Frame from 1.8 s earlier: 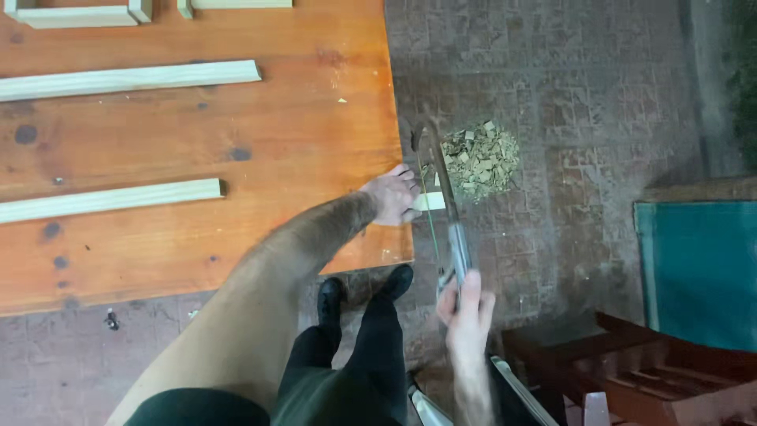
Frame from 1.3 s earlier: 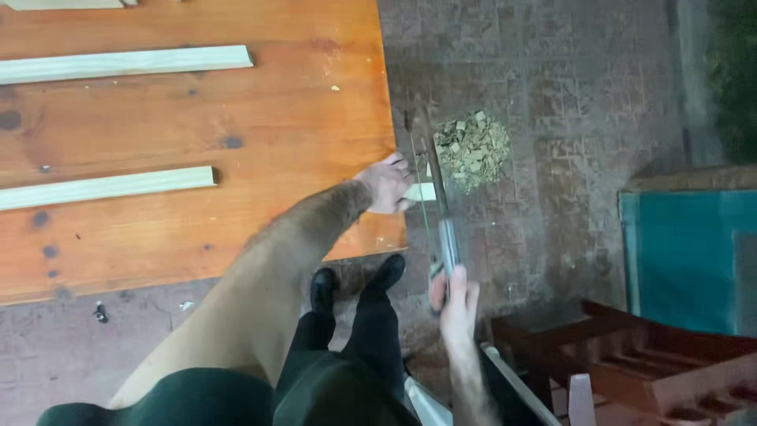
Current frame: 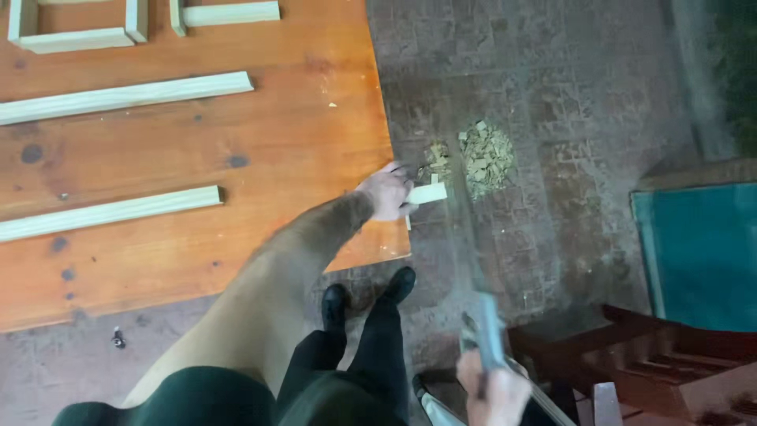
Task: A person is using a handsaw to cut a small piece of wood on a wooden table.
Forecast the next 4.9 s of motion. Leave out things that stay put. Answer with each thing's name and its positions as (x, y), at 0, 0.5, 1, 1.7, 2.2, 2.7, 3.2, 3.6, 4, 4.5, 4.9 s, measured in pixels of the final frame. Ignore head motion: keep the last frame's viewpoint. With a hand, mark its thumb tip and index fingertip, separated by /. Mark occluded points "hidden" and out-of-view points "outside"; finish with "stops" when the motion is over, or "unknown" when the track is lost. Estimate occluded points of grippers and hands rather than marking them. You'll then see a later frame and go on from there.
metal-framed hacksaw: (471, 251) (466, 184) (433, 168) (435, 215) (431, 214) (431, 177) (434, 170) (440, 211) (434, 205) (434, 204) (441, 204)
right hand: (479, 376)/(470, 379) (496, 275)/(459, 293) (461, 246)/(433, 265) (457, 305)/(436, 317) (452, 302)/(455, 301) (456, 254)/(441, 273) (460, 250)/(432, 268) (465, 296)/(450, 313) (465, 282)/(439, 297) (456, 276)/(446, 309) (464, 275)/(445, 298)

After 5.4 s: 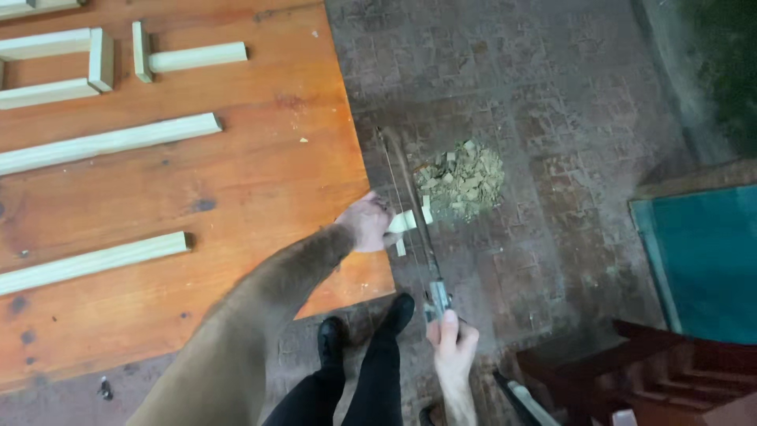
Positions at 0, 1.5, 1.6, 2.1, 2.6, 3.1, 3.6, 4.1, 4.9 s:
metal-framed hacksaw: (420, 237) (417, 220) (410, 196) (407, 192) (416, 206) (439, 269) (557, 244) (534, 253) (502, 248)
short pale wood strip: (380, 228) (383, 226) (382, 222) (384, 223) (382, 223) (385, 222) (384, 219) (362, 233) (381, 234)
left hand: (401, 238)/(380, 225) (402, 236)/(382, 221) (401, 233)/(387, 217) (401, 235)/(384, 221) (403, 235)/(385, 219) (407, 232)/(389, 218) (412, 231)/(396, 205) (379, 237)/(380, 227) (395, 235)/(398, 217)
right hand: (452, 311)/(432, 338) (445, 291)/(429, 317) (437, 264)/(420, 293) (430, 254)/(420, 288) (447, 263)/(436, 307) (481, 368)/(466, 378) outside/(523, 412) (550, 362)/(521, 380) (526, 357)/(503, 382)

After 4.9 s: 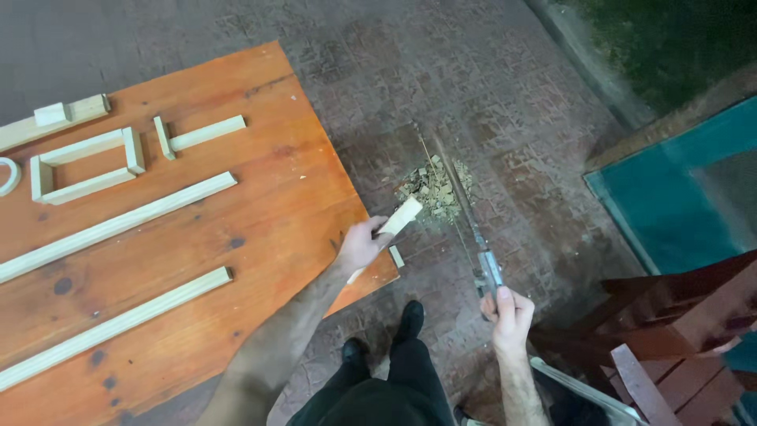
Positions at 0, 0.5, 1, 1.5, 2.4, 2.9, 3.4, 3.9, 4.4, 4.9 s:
metal-framed hacksaw: (467, 219) (461, 216) (460, 215) (450, 233) (400, 217) (396, 217) (392, 210) (406, 243) (401, 224) (412, 229)
short pale wood strip: (381, 238) (386, 247) (381, 251) (378, 250) stops
left hand: (391, 235)/(390, 222) (388, 237)/(393, 214) (384, 233)/(392, 224) (392, 252)/(388, 239) (396, 255)/(385, 238) (396, 254)/(382, 236) (392, 256)/(379, 241) (396, 249)/(382, 239) stops
right hand: (502, 288)/(493, 314) (495, 277)/(484, 304) (497, 275)/(486, 309) (480, 289)/(478, 320) (431, 266)/(426, 298) (428, 270)/(424, 300) (414, 249)/(414, 281) (438, 300)/(441, 328) (431, 274)/(432, 287) (444, 280)/(440, 300)

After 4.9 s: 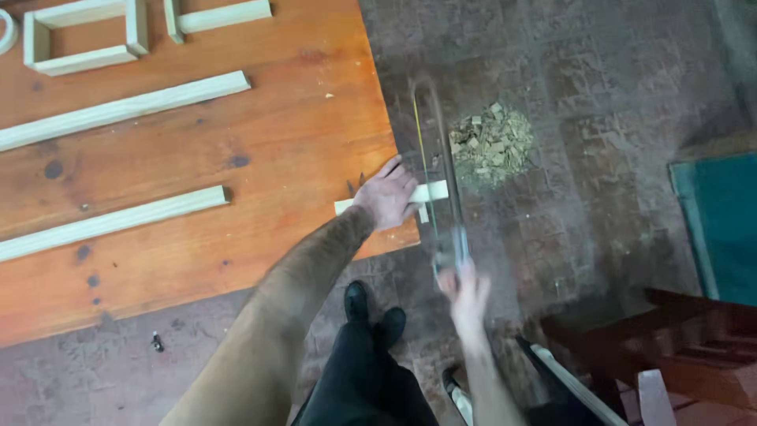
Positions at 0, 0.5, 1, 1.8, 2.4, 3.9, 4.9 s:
metal-framed hacksaw: (446, 187) (442, 206) (445, 215) (439, 227) (444, 246) (442, 198) (432, 178)
left hand: (419, 208)/(411, 186) (422, 201)/(409, 183) (418, 212)/(407, 188) (417, 215)/(404, 198) (419, 211)/(404, 203) (419, 205)/(408, 191) (420, 207)/(410, 197)
right hand: (468, 258)/(457, 279) (467, 282)/(458, 311) (473, 294)/(459, 327) (453, 317)/(441, 333) (472, 351)/(469, 364) (457, 238)/(467, 251) (453, 224)/(440, 262)

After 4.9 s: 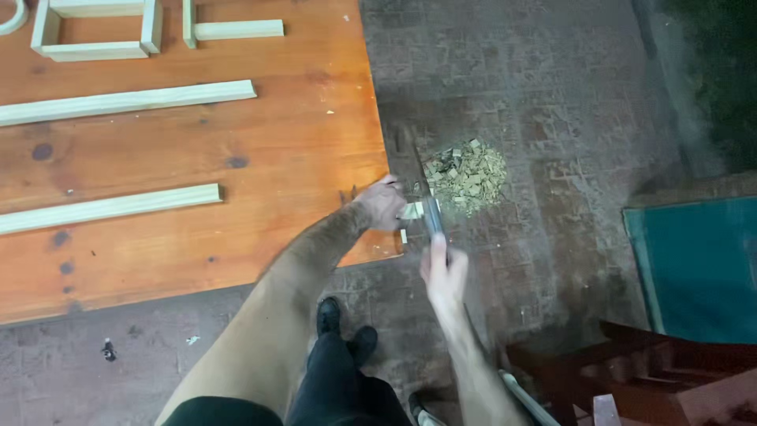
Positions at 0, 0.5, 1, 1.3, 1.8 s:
metal-framed hacksaw: (423, 193) (432, 225) (424, 205) (430, 191) (431, 187)
left hand: (407, 222)/(397, 212) (415, 226)/(403, 212) (415, 230)/(401, 215) (420, 228)/(406, 214) (410, 205)/(404, 209)
right hand: (439, 235)/(426, 270) (454, 286)/(435, 323) (457, 350)/(438, 396) (464, 334)/(448, 383) (450, 216)/(438, 255)

